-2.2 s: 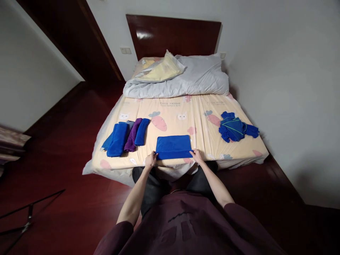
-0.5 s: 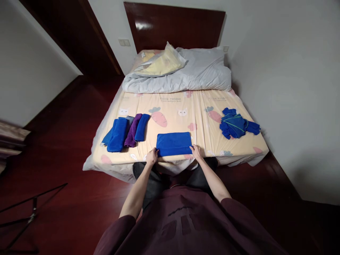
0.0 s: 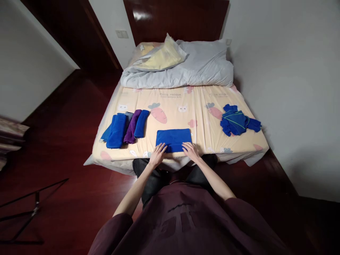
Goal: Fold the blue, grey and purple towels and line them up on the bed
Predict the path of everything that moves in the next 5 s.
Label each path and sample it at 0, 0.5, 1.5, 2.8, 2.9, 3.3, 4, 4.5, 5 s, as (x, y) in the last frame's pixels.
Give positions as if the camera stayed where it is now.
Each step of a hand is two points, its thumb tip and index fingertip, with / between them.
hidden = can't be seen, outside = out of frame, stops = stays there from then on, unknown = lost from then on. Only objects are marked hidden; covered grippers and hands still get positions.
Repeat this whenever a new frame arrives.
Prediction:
plain blue towel: (174, 140) (174, 140) (174, 142) (174, 145) (174, 144) (174, 144) (174, 149) stops
left hand: (165, 153)/(167, 146) (166, 153)/(170, 146) (156, 149)/(156, 148) (155, 150)/(154, 148) (154, 150)/(155, 146) (164, 154)/(167, 146) (158, 156)/(165, 150) (159, 148)/(157, 145) (158, 147)/(157, 146)
right hand: (184, 148)/(181, 145) (183, 151)/(178, 146) (190, 146)/(190, 144) (191, 145)/(192, 144) (192, 146)/(191, 143) (184, 152)/(182, 146) (190, 154)/(184, 148) (189, 144)/(190, 143) (189, 143)/(191, 145)

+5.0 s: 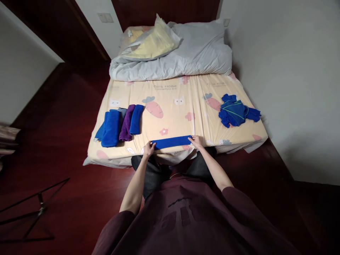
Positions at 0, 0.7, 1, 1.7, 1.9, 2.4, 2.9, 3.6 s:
plain blue towel: (172, 142) (169, 142) (169, 141) (165, 130) (157, 125) (128, 124) stops
left hand: (155, 143)/(154, 142) (161, 149)/(158, 143) (169, 148)/(168, 149) (159, 127)/(158, 127) (153, 122)/(152, 121) (123, 124)/(122, 122) (125, 125)/(122, 125) (119, 137)/(93, 135)
right hand: (187, 137)/(189, 139) (180, 142)/(177, 137) (180, 139)/(177, 136) (172, 143)/(171, 133) (155, 139)/(157, 131) (120, 134)/(124, 126) (124, 135)/(126, 126) (128, 133)/(141, 115)

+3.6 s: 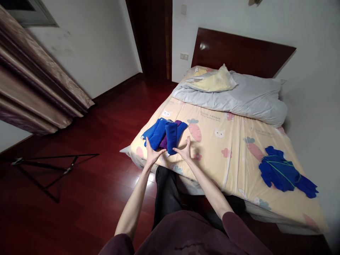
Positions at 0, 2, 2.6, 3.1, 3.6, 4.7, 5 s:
blue towel with green trim: (280, 171) outside (304, 144) (250, 171) (222, 169) (214, 177) (197, 181)
right hand: (173, 148)/(188, 136) outside outside (339, 151)/(339, 148) (235, 172)/(242, 161) (281, 201)/(269, 193) (250, 198)/(243, 195)

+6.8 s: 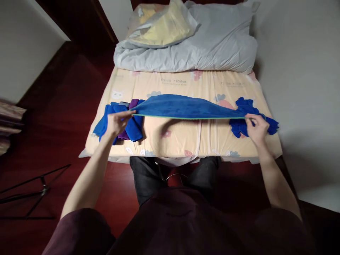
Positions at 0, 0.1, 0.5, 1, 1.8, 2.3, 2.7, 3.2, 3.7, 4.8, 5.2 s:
blue towel with green trim: (186, 108) (184, 114) (183, 121) (183, 128) stops
left hand: (133, 115)/(136, 112) (139, 126)/(142, 124) (147, 143)/(151, 142) (145, 151)/(148, 151) (174, 139)/(173, 132) (174, 138)/(173, 131) (159, 133)/(156, 127) (157, 134)/(155, 126) (157, 134)/(155, 125) (158, 134)/(155, 126) (165, 128)/(163, 121)
right hand: (248, 119)/(245, 117) (236, 127)/(234, 126) (221, 141)/(219, 142) (223, 151)/(220, 153) (174, 138)/(172, 132) (211, 133)/(210, 128) (211, 132)/(212, 127) (211, 133)/(214, 127) (211, 132)/(213, 125) (211, 119)/(213, 115) (210, 120)/(212, 114)

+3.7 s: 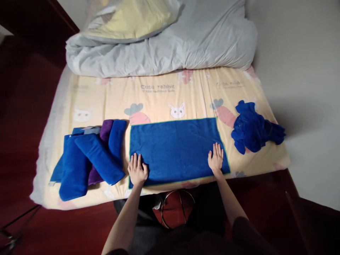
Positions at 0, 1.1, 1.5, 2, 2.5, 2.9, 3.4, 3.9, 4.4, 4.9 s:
left hand: (143, 165)/(139, 153) (144, 164)/(139, 154) (153, 155)/(148, 146) (141, 133)/(136, 125) (141, 132)/(136, 124) (141, 132)/(136, 124) (141, 132)/(136, 124) (141, 132)/(136, 124) (143, 166)/(138, 154) (141, 203)/(132, 191)
right hand: (210, 152)/(212, 142) (208, 134)/(210, 127) (208, 134)/(209, 127) (207, 134)/(209, 127) (169, 136)/(168, 128) (204, 126)/(206, 120) (206, 126)/(208, 118) (213, 144)/(217, 136) (214, 153)/(217, 143) (214, 200)/(215, 187)

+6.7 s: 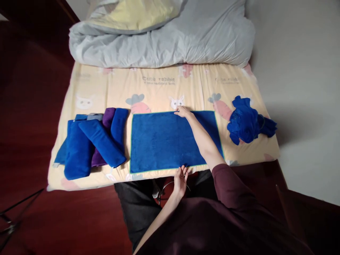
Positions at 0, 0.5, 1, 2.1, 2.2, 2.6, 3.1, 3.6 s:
blue towel with green trim: (176, 140) (176, 141) (176, 140) (160, 165) (162, 167) (173, 175) (188, 235) (178, 159)
left hand: (180, 168)/(181, 167) (178, 168)/(182, 165) (179, 169)/(182, 167) (22, 154)/(35, 150) (4, 145)/(15, 143) outside outside (117, 128)/(111, 120)
right hand: (174, 114)/(175, 112) (174, 112)/(175, 109) (175, 112)/(175, 110) (243, 132)/(241, 110) (253, 138)/(249, 115) (281, 152)/(274, 129) (318, 208)/(303, 175) (238, 134)/(237, 126)

